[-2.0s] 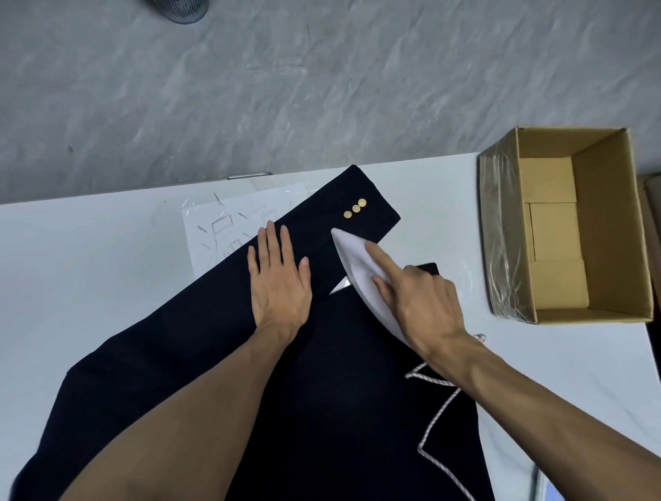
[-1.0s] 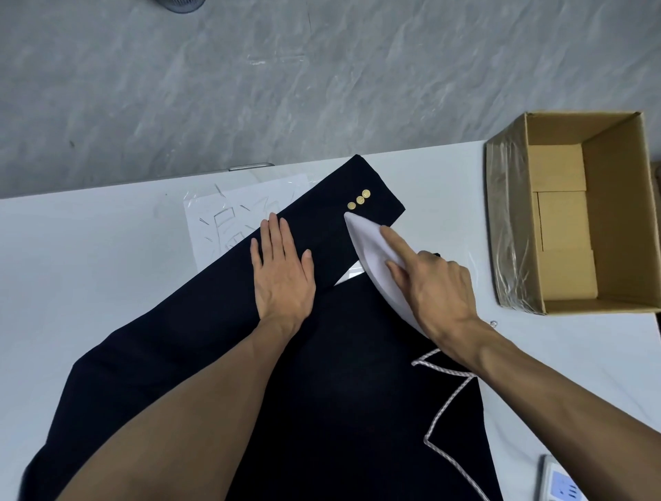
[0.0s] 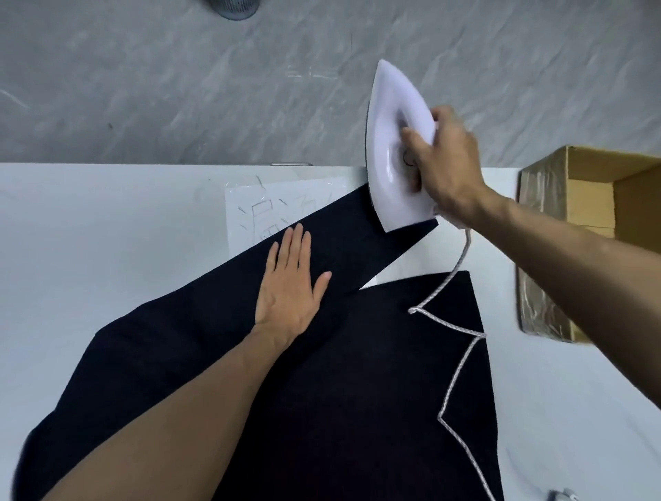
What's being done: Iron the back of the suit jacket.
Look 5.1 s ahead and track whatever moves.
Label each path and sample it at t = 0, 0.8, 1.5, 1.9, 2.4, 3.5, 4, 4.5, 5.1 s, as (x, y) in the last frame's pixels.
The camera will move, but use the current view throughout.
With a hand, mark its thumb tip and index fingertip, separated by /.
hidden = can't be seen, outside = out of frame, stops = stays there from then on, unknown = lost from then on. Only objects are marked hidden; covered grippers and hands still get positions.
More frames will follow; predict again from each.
white electric iron: (403, 153) (335, 163) (350, 174) (343, 186) (372, 167) (395, 160) (332, 199) (392, 164) (437, 181)
right hand: (411, 129)/(419, 130) (327, 134)/(341, 132) (338, 138)/(353, 139) (331, 149)/(347, 150) (362, 131)/(378, 129) (391, 125)/(405, 123) (321, 169)/(333, 163) (388, 130)/(402, 127) (441, 143)/(451, 148)

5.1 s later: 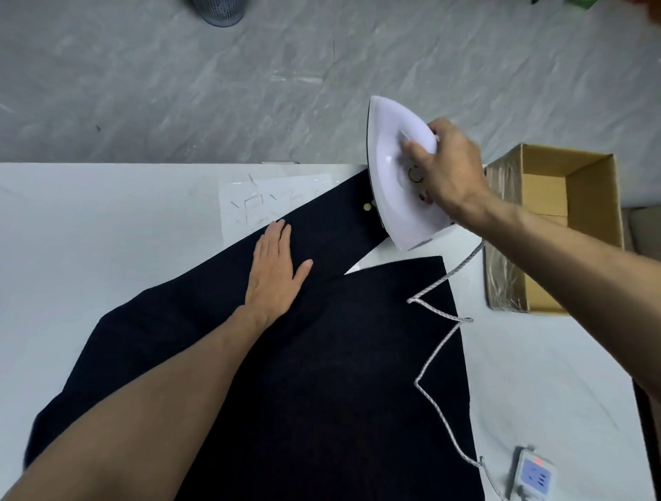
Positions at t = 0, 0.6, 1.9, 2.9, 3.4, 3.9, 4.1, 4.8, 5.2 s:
white electric iron: (409, 174) (424, 272) (420, 344) stops
navy suit jacket: (291, 393) (295, 401) (284, 355) (282, 386) (273, 419) (275, 398) stops
left hand: (310, 262)/(282, 228) (292, 272)/(281, 274) (270, 408)/(263, 421) outside outside outside outside/(205, 487) outside outside
right hand: (409, 140)/(419, 145) (427, 240)/(432, 242) (425, 328)/(429, 323) outside outside outside outside outside (409, 484)/(413, 470)

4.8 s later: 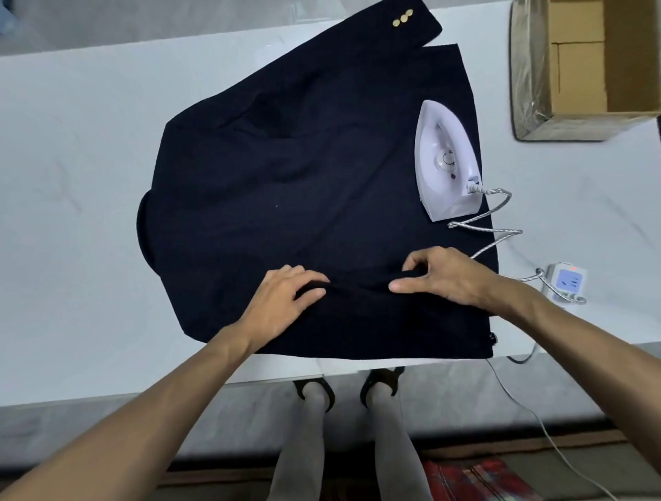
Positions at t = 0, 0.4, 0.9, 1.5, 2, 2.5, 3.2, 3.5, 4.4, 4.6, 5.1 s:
white electric iron: (448, 162) (448, 162) (452, 175) (634, 141) (604, 161) (605, 167) (611, 172) stops
navy suit jacket: (320, 198) (319, 201) (322, 198) (329, 198) (329, 198) (329, 198) (329, 198) (325, 197) (316, 179) (313, 170) (319, 176)
left hand: (320, 288)/(324, 278) (340, 293)/(341, 290) (367, 298)/(360, 292) (422, 300)/(395, 236) (414, 306)/(398, 235) (413, 303)/(398, 235) (390, 255)/(368, 214) (297, 250)/(270, 241) (236, 226)/(229, 224) (236, 206)/(230, 188) (347, 223)/(329, 238)
right hand: (391, 288)/(407, 280) (436, 256)/(440, 250) (458, 170)/(465, 177) (614, 180)/(633, 171) (590, 196)/(610, 197) (592, 187)/(600, 189) (458, 220)/(466, 194) (402, 227)/(410, 221) (362, 245)/(371, 204) (375, 227)/(386, 203) (438, 255)/(449, 271)

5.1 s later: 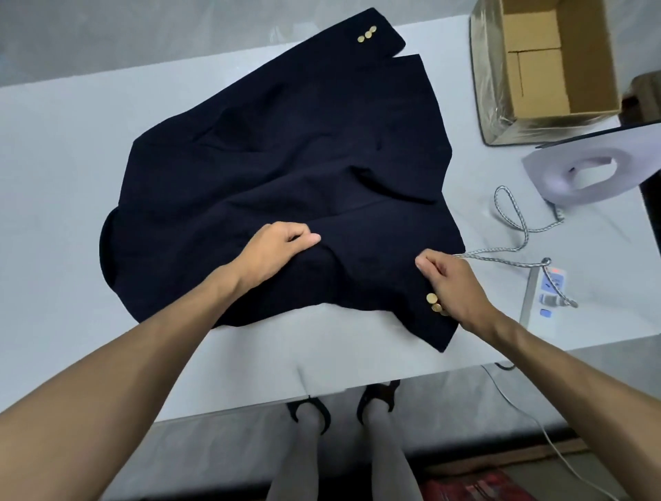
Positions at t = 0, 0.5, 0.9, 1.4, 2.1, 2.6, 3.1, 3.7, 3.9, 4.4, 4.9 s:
white electric iron: (591, 167) (591, 167) (591, 167) (591, 167) (591, 167) (563, 163) (403, 133) (288, 291) (303, 294) (258, 305) (292, 297)
left hand: (320, 236)/(303, 253) (333, 305)/(334, 263) (281, 275)/(264, 241) (281, 309)/(280, 263) (376, 279)/(369, 233) (396, 286)/(387, 224) (238, 258)/(242, 242) (172, 283)/(174, 263) (171, 286)/(174, 267) (170, 277)/(175, 252) (187, 276)/(191, 249)
right hand: (415, 263)/(426, 279) (445, 314)/(463, 310) (387, 279)/(387, 252) (339, 243)/(346, 202) (521, 210)/(536, 205) (594, 171)/(596, 179) (431, 132)/(434, 120) (233, 325)/(243, 304) (236, 326)/(246, 304) (213, 357)/(214, 337) (230, 333)/(246, 315)

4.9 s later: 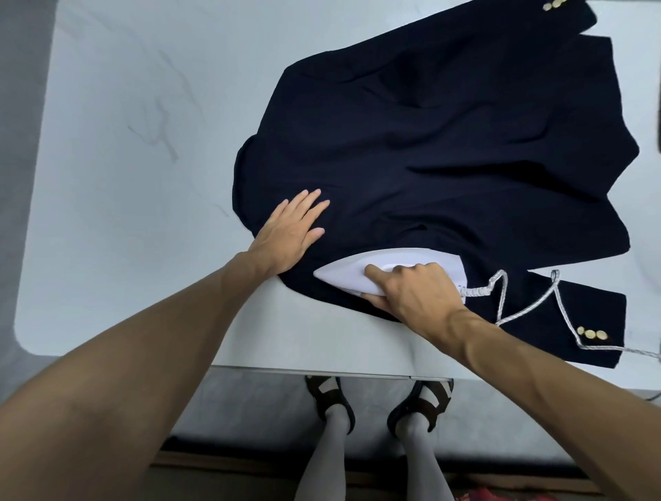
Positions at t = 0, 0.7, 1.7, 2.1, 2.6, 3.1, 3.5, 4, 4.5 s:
white electric iron: (390, 275) (367, 285) (385, 265) (449, 291) (396, 282) (393, 276) (445, 295) (434, 290) (454, 309)
left hand: (317, 228)/(321, 201) (313, 225)/(326, 199) (350, 246)/(339, 220) (353, 245)/(339, 220) (346, 241)/(338, 220) (345, 242)/(340, 220) (344, 243)/(338, 224) (437, 273)/(439, 241) (437, 274)/(437, 241)
right hand: (369, 297)/(386, 281) (337, 303)/(348, 286) (404, 261)/(406, 220) (481, 275)/(491, 240) (433, 276)/(439, 236) (434, 272)/(443, 232) (499, 287)/(512, 250) (489, 287)/(500, 250) (520, 306)/(530, 268)

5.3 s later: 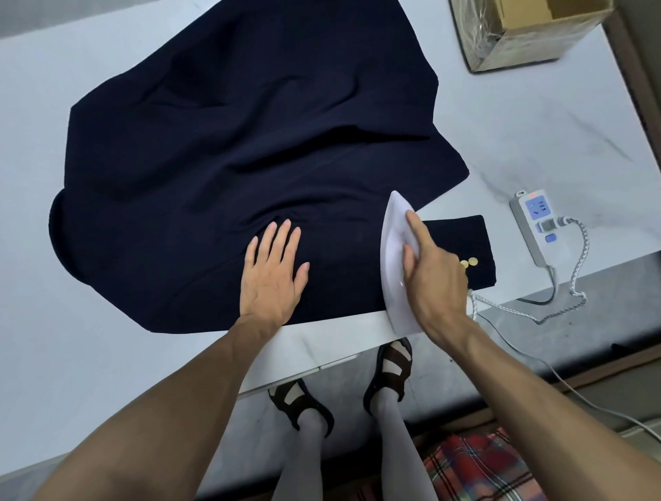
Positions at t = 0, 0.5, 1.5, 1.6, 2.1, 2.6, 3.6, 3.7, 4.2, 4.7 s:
white electric iron: (407, 262) (391, 261) (416, 254) (409, 257) (423, 256) (462, 239) (450, 203) (443, 204) (469, 202) (457, 207)
left hand: (300, 259)/(288, 226) (299, 259)/(287, 228) (359, 255)/(346, 221) (361, 256)/(346, 222) (362, 256)/(347, 219) (359, 255)/(344, 221) (389, 245)/(374, 210) (389, 244)/(374, 209) (390, 244)/(384, 209) (394, 244)/(394, 213)
right hand: (412, 244)/(414, 207) (399, 247)/(398, 208) (413, 243)/(416, 204) (407, 245)/(409, 207) (423, 241)/(424, 202) (487, 204)/(492, 182) (456, 182)/(465, 150) (449, 182)/(457, 149) (480, 176)/(485, 145) (470, 182)/(472, 151)

